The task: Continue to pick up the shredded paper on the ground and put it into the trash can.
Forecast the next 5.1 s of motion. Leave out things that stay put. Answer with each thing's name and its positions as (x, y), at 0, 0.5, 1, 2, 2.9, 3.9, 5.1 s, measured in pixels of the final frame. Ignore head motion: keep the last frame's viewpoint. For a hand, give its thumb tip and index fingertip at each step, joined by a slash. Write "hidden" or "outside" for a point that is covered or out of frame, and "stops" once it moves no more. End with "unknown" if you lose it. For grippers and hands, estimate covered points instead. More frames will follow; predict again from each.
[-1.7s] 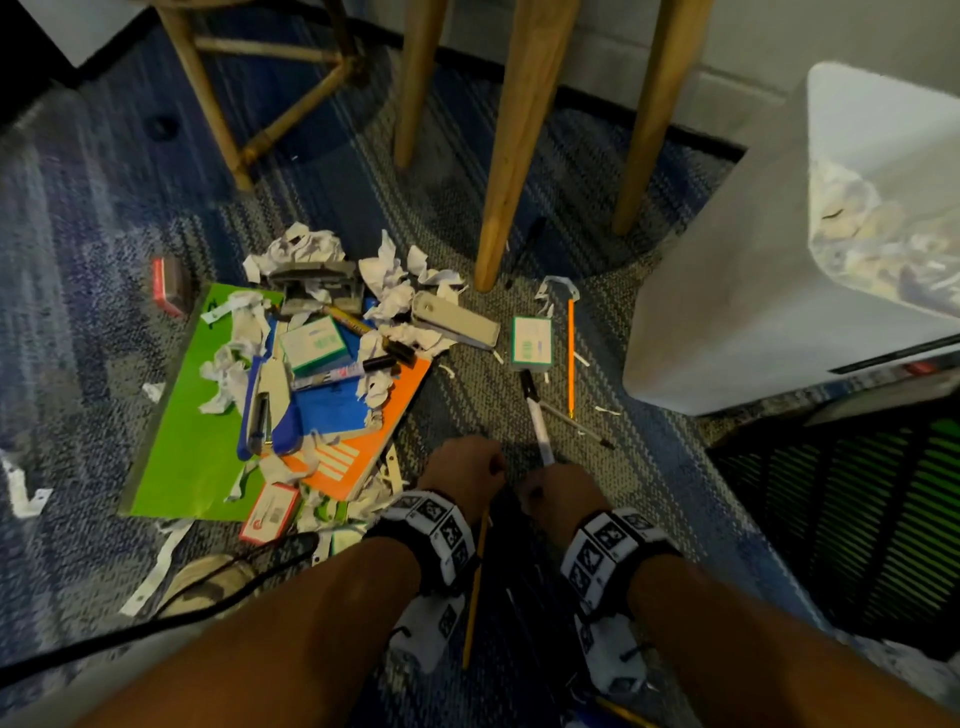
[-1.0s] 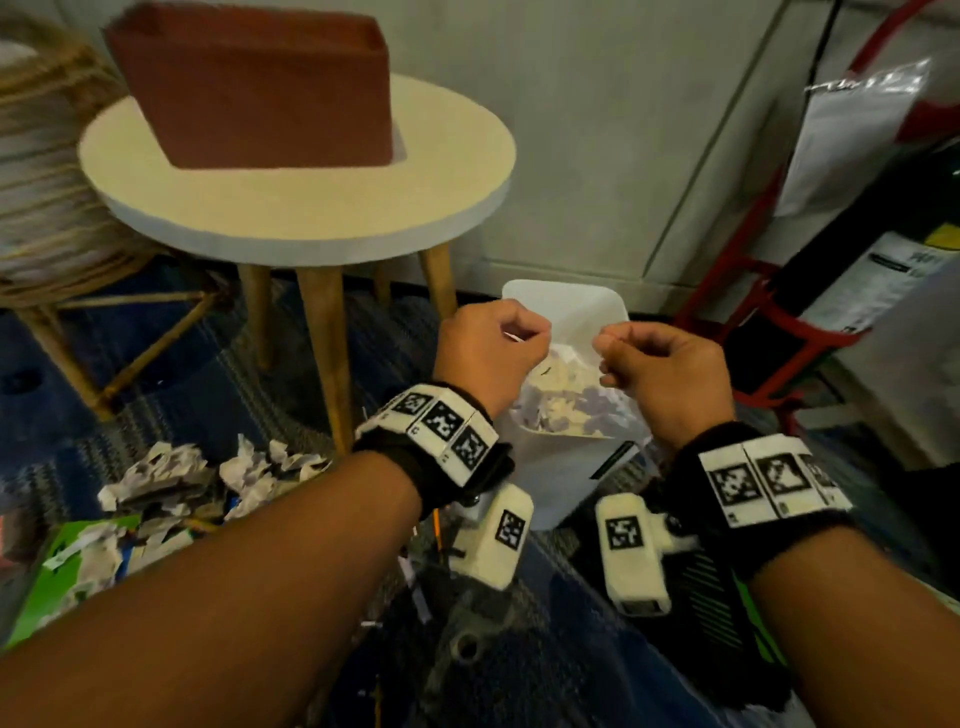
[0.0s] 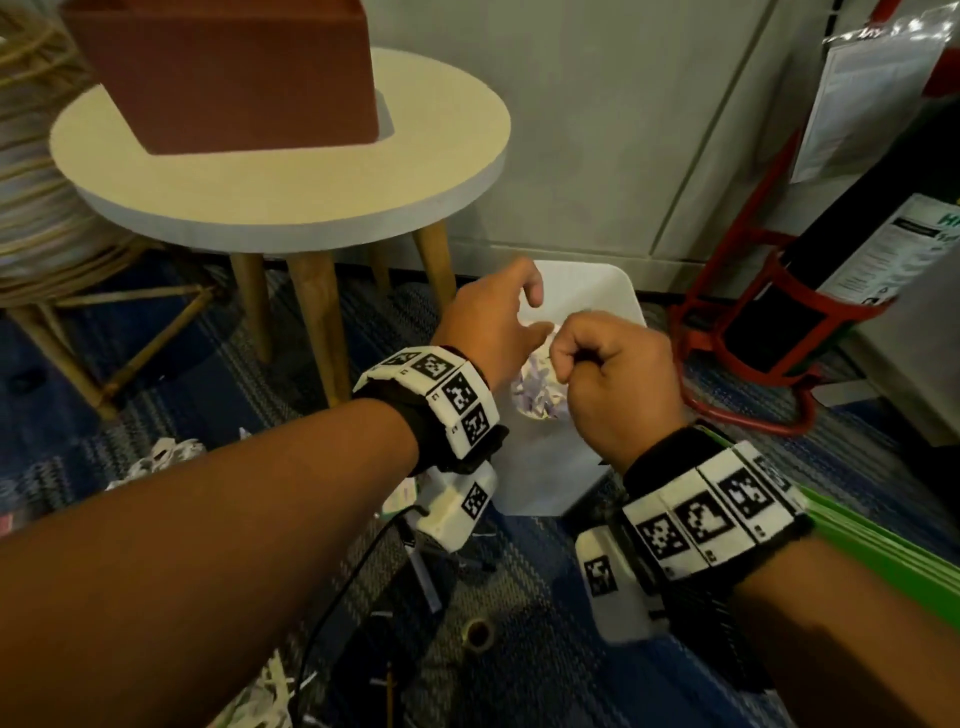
curled white paper strip: (416, 434) (416, 434) (416, 434) (416, 435) (427, 473) (434, 520) hidden
left hand: (550, 326)/(540, 304) (405, 509)/(383, 510) (386, 604)/(386, 596) (355, 525)/(360, 520) (357, 537)/(364, 535) (359, 500)/(367, 495) (520, 341)/(570, 335)
right hand: (586, 371)/(561, 379) (503, 541)/(504, 539) (494, 541)/(492, 539) (428, 454)/(418, 452) (423, 474)/(422, 474) (428, 524)/(436, 522) (671, 382)/(634, 320)

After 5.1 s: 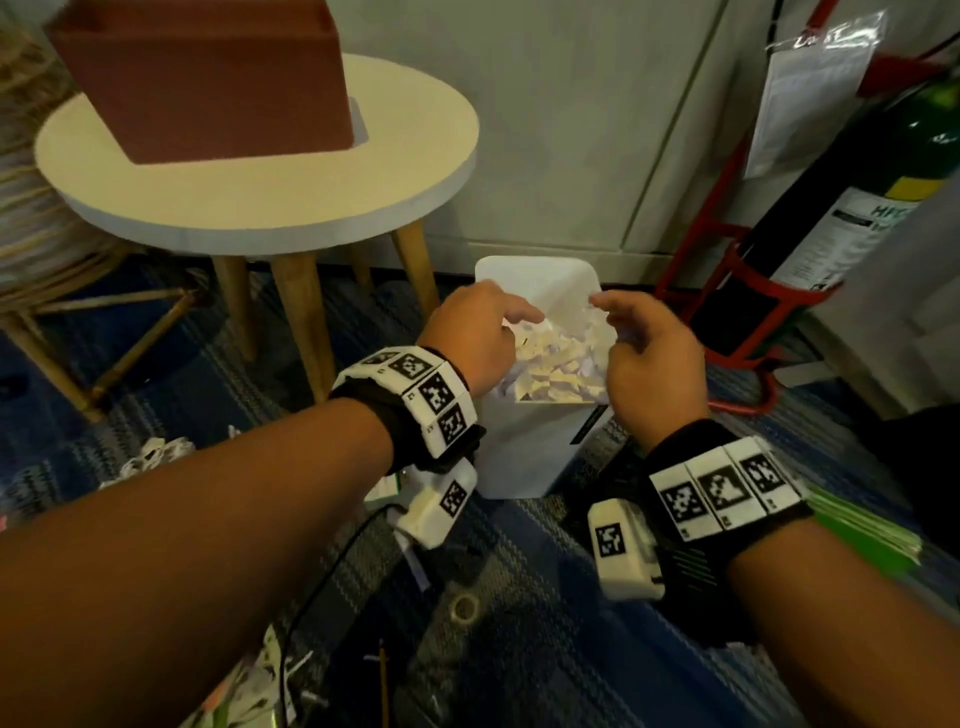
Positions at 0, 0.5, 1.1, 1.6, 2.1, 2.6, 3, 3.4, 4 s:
small wad of shredded paper: hidden hidden (152, 685) (152, 685) (152, 685) (152, 685) (172, 693) (254, 571) (407, 343)
bunch of white paper strips: (273, 684) (273, 684) (273, 684) hidden hidden hidden hidden (294, 671) (471, 345)
left hand: (492, 328)/(538, 321) (343, 558)/(360, 561) (312, 694)/(300, 643) (274, 681)/(277, 667) (259, 688)/(266, 667) (227, 718)/(192, 715) (201, 705)/(208, 679) (245, 701)/(257, 630) (398, 349)/(398, 331)
right hand: (628, 360)/(592, 305) (425, 617)/(423, 630) (353, 668)/(355, 648) (324, 699)/(325, 667) (341, 692)/(341, 699) (267, 714)/(237, 680) (266, 725)/(241, 701) (314, 673)/(316, 676) (495, 337)/(492, 332)

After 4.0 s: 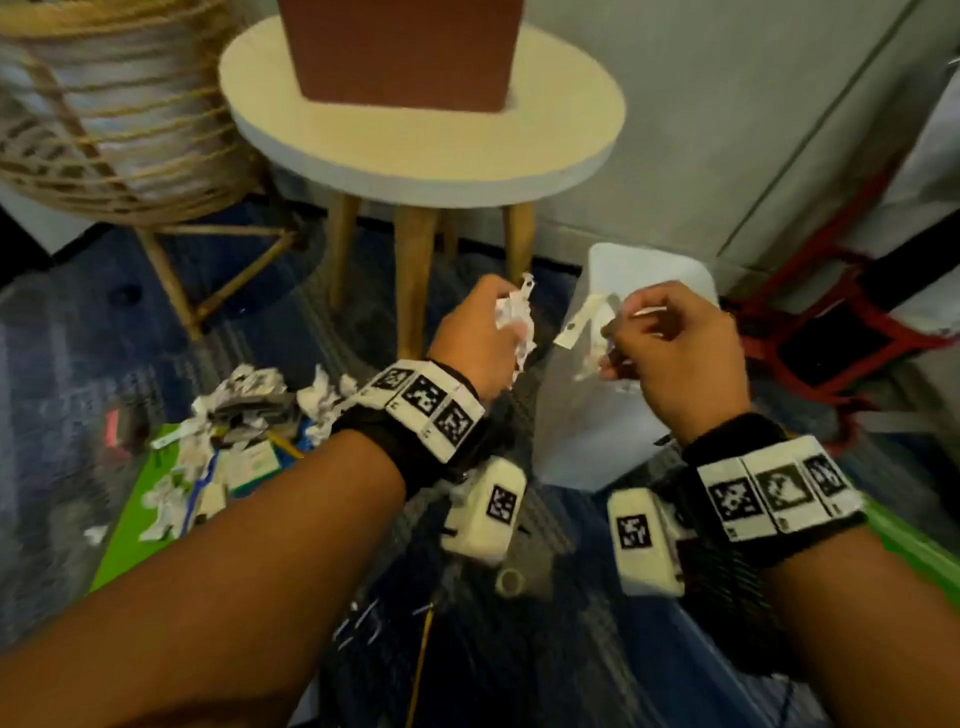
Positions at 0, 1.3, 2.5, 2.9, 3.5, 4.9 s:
handful of crumpled paper strips: hidden hidden (324, 489) (352, 529) (352, 454) (442, 480)
black-capped marker with printed label: (272, 498) (272, 498) (272, 498) (293, 527) (264, 536) (264, 536)
left hand: (519, 322)/(522, 305) (646, 294)/(674, 257) (253, 491)/(249, 441) (325, 453)/(337, 429) (297, 413)/(296, 427) (347, 459)/(332, 449)
right hand: (623, 326)/(622, 321) (689, 357)/(659, 324) (300, 506)/(303, 482) (312, 545)/(330, 503) (334, 460)/(363, 449) (426, 469)/(426, 494)

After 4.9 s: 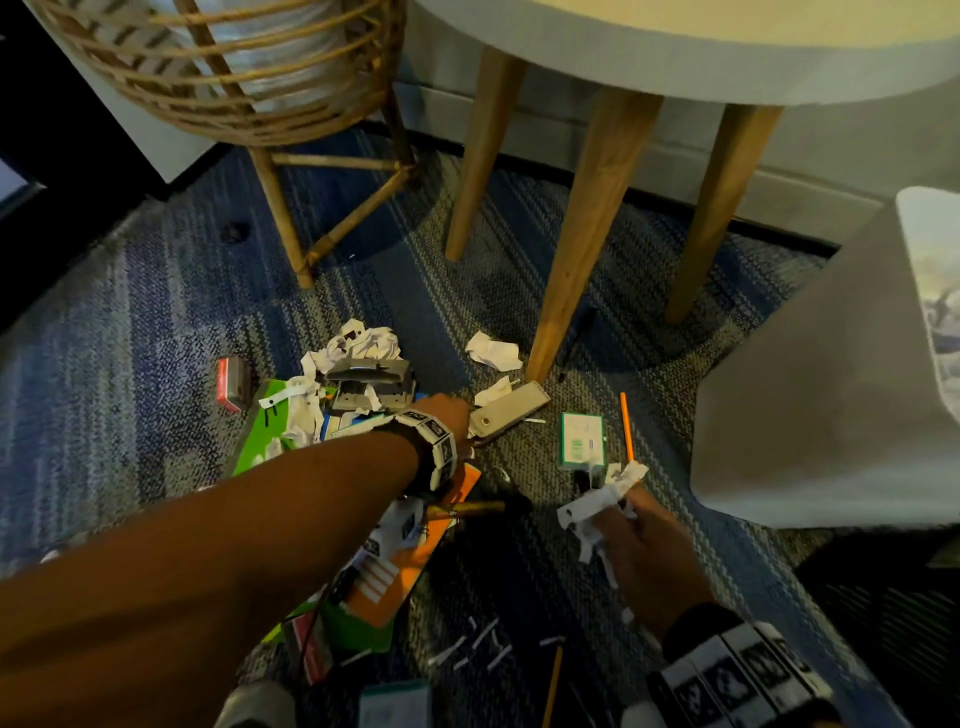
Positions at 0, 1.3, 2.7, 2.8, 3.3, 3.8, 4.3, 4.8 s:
white plastic trash can: (840, 383) (840, 383) (840, 383) (840, 383) (840, 383) (874, 404) (880, 405) (904, 404)
handful of crumpled paper strips: (603, 503) (631, 562) hidden hidden hidden hidden hidden hidden
gray stapler: (509, 410) (538, 430) stops
left hand: (468, 446)/(450, 431) (521, 434)/(523, 419) outside outside outside (956, 356)/(928, 316) (910, 372)/(901, 379) (932, 374)/(914, 373)
right hand: (596, 494)/(588, 522) (628, 563)/(631, 518) outside outside outside outside outside outside

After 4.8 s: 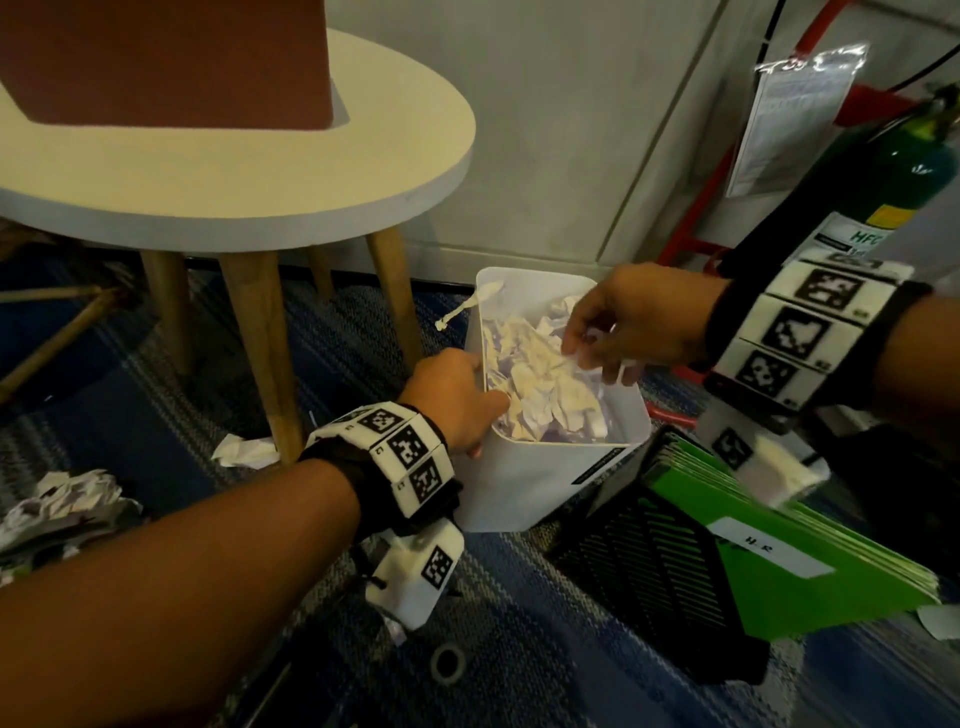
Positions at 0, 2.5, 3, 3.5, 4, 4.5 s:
white plastic trash can: (547, 405) (593, 436) (559, 445) outside stops
left hand: (499, 393)/(498, 393) (498, 440)/(494, 435) (505, 389)/(502, 402) (290, 639)/(281, 639) outside outside
right hand: (588, 370)/(570, 365) (529, 389)/(534, 374) (517, 270)/(515, 279) (371, 695)/(388, 701) outside outside

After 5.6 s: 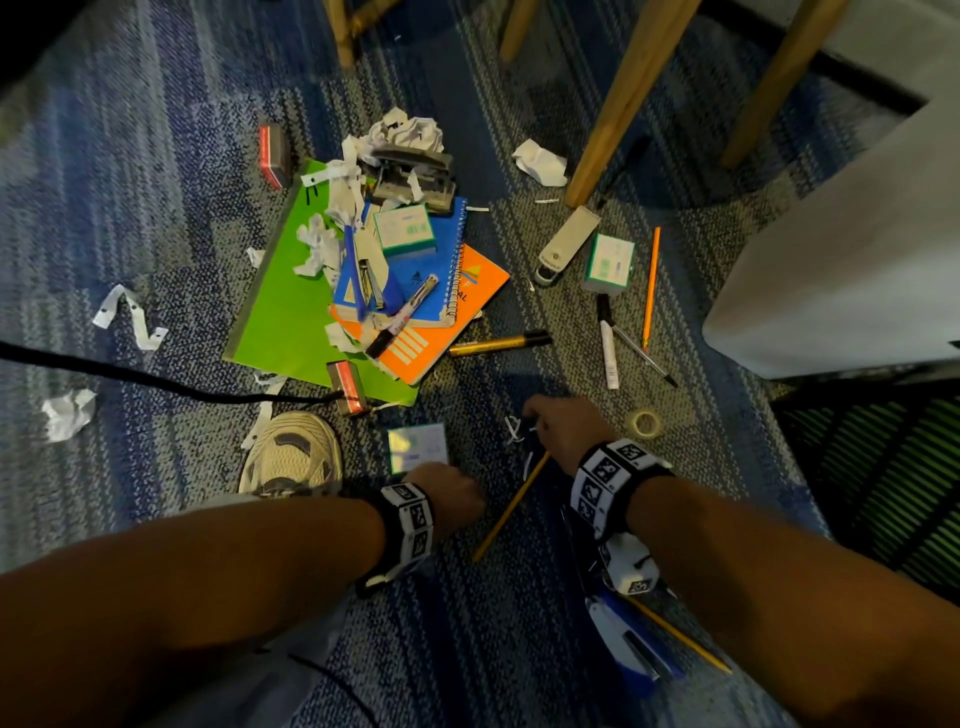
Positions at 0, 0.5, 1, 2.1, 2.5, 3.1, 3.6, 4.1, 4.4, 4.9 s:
tiny white paper shreds: (521, 431) (518, 473) (642, 364) hidden hidden hidden hidden hidden hidden hidden
left hand: (449, 503)/(452, 505) (453, 488)/(451, 493) (602, 342)/(593, 344) outside (666, 302)/(679, 286) (452, 368)/(464, 358) (521, 347)/(536, 341) (519, 438)/(540, 426) (513, 432)/(522, 429) (521, 435)/(536, 429)
right hand: (550, 421)/(528, 412) (540, 489)/(526, 483) (648, 359)/(633, 359) outside (690, 310)/(675, 317) (521, 420)/(512, 408) (747, 235)/(732, 245) (751, 332)/(704, 331) (646, 433)/(632, 414) (625, 380)/(646, 358)

